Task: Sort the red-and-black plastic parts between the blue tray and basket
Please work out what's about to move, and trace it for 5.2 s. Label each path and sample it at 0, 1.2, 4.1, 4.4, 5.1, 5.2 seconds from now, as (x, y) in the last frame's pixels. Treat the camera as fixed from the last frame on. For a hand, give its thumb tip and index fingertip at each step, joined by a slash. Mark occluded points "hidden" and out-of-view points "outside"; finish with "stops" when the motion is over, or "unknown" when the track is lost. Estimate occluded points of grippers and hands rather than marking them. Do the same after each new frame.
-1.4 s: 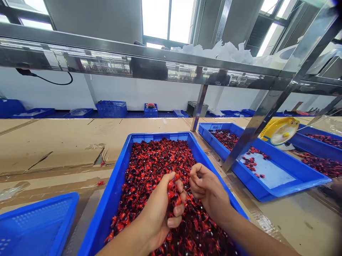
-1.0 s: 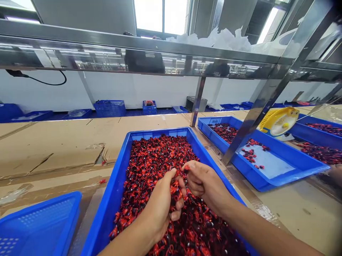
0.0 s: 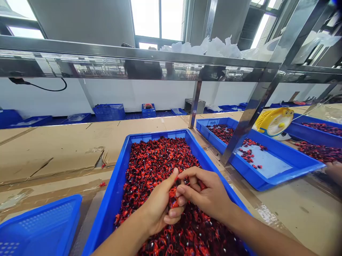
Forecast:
handful of red-and-black plastic parts: (174, 196) (175, 191) hidden (156, 184) (168, 185) (169, 182)
left hand: (178, 168)/(180, 194) (180, 170)/(185, 174) unknown
right hand: (179, 187)/(177, 179) (177, 182)/(173, 175) outside (163, 173)/(162, 168) (190, 161)/(186, 162) (190, 161)/(187, 164)

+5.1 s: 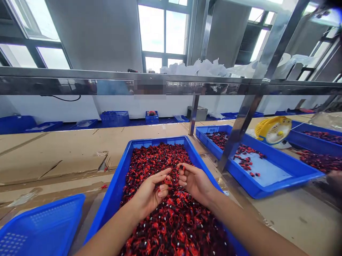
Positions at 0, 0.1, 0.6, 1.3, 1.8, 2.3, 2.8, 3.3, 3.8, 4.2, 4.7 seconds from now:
handful of red-and-black plastic parts: (162, 186) (163, 184) (159, 184) (156, 183) (160, 179) (169, 185) (166, 186) (161, 182) (166, 184) (169, 182) (166, 186)
left hand: (168, 178)/(170, 169) (168, 176)/(168, 168) (164, 181)/(164, 173) (163, 171)/(163, 164) (174, 176)/(169, 175) (171, 171)/(175, 182) (167, 190)/(171, 173) (168, 168)/(169, 165) (167, 170)/(174, 166) (170, 172)/(174, 173) (167, 171)/(169, 187)
right hand: (183, 165)/(179, 166) (183, 165)/(180, 167) (177, 173)/(174, 173) (174, 169)/(171, 179) (197, 158)/(183, 173) (171, 191)/(171, 175) (184, 168)/(179, 172) (182, 165)/(177, 168) (171, 183)/(166, 175) (178, 174)/(177, 179) (173, 181)/(171, 177)

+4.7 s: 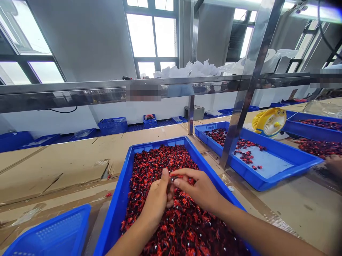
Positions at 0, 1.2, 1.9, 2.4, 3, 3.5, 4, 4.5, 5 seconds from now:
handful of red-and-black plastic parts: (170, 187) (177, 211) (110, 255) outside hidden hidden hidden hidden hidden
left hand: (170, 173)/(174, 188) (174, 184)/(172, 165) (214, 246)/(187, 205) unknown
right hand: (177, 182)/(174, 178) (173, 182)/(167, 209) (177, 170)/(179, 178) outside (164, 180)/(163, 165) (175, 186)/(168, 180) (184, 180)/(180, 169) (182, 183)/(176, 176) (177, 190)/(174, 181)

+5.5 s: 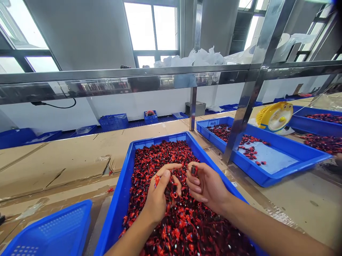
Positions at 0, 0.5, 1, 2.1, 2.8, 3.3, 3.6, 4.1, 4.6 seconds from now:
handful of red-and-black plastic parts: (168, 188) (176, 187) (172, 182) (173, 199) (166, 196) (161, 191) (165, 193) (169, 198) (169, 195)
left hand: (169, 170)/(180, 164) (177, 186)/(183, 179) (180, 176)/(183, 176) (175, 169)/(189, 183) (174, 173)/(183, 167) (167, 171)/(174, 172) (171, 172)/(182, 164) (178, 175)/(183, 163) (173, 175)/(175, 179)
right hand: (192, 163)/(189, 174) (176, 198)/(172, 180) (179, 185)/(178, 181) (183, 178)/(186, 181) (201, 165)/(203, 174) (197, 167)/(199, 174) (188, 171)/(185, 174) (181, 173)/(182, 181) (184, 184)/(191, 186)

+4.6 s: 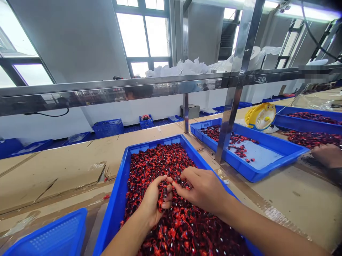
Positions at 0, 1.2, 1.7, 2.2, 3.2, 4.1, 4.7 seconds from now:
handful of red-and-black plastic parts: (163, 196) (171, 190) hidden hidden (168, 192) (163, 199) (158, 198)
right hand: (177, 184)/(184, 186) (164, 200)/(159, 191) (186, 154)/(185, 161) (177, 166)/(178, 158) (169, 186)/(167, 183) (182, 165)/(179, 173) (174, 191)/(169, 187)

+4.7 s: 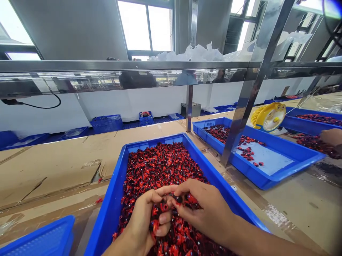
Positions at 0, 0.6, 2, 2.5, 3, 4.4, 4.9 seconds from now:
handful of red-and-black plastic parts: (159, 212) (168, 221) outside hidden hidden hidden hidden
left hand: (165, 199)/(173, 191) (169, 188)/(178, 190) unknown
right hand: (179, 204)/(173, 199) (175, 220)/(164, 214) outside (58, 240)/(62, 224) (145, 235)/(137, 203) (169, 188)/(170, 197) (177, 162)/(169, 176)

